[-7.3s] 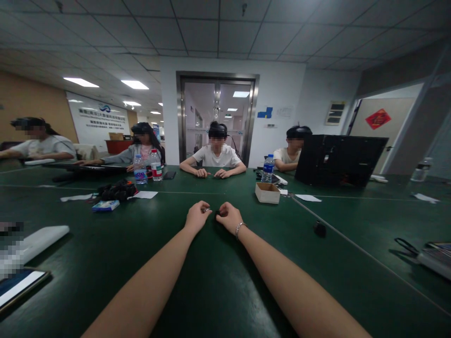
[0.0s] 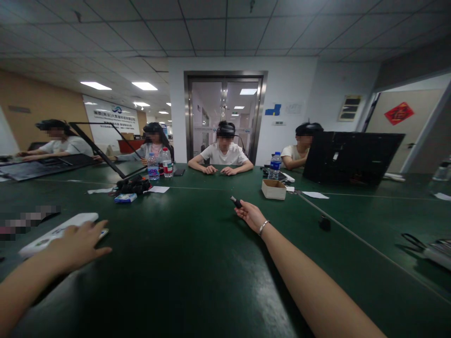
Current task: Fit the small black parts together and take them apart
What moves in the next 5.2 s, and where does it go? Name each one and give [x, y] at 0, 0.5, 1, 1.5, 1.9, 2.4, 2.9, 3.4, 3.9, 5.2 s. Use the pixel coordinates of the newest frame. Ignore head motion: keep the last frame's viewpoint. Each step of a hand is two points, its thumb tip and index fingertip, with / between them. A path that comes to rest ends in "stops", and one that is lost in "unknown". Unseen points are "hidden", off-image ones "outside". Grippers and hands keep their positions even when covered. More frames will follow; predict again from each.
small black part with silver tip: [237, 202] [232, 206] [233, 207] [231, 208] stops
right hand: [240, 201]/[240, 205] [235, 204]/[235, 204] [235, 201]/[236, 210] [232, 204]/[234, 208] [234, 213]/[234, 205] [234, 212]/[234, 204] [234, 203]/[235, 207] [231, 213]/[231, 208] [232, 204]/[235, 210] [233, 205]/[233, 207]

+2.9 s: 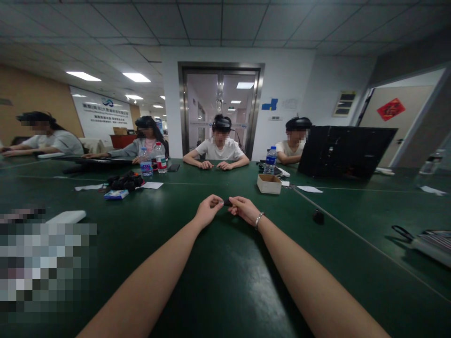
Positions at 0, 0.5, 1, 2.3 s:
left hand: [223, 204]/[222, 202] [218, 199]/[216, 213] [221, 200]/[220, 204] [222, 203]/[220, 198]
right hand: [229, 198]/[229, 202] [225, 208]/[226, 203] [227, 199]/[229, 205] [227, 200]/[228, 202]

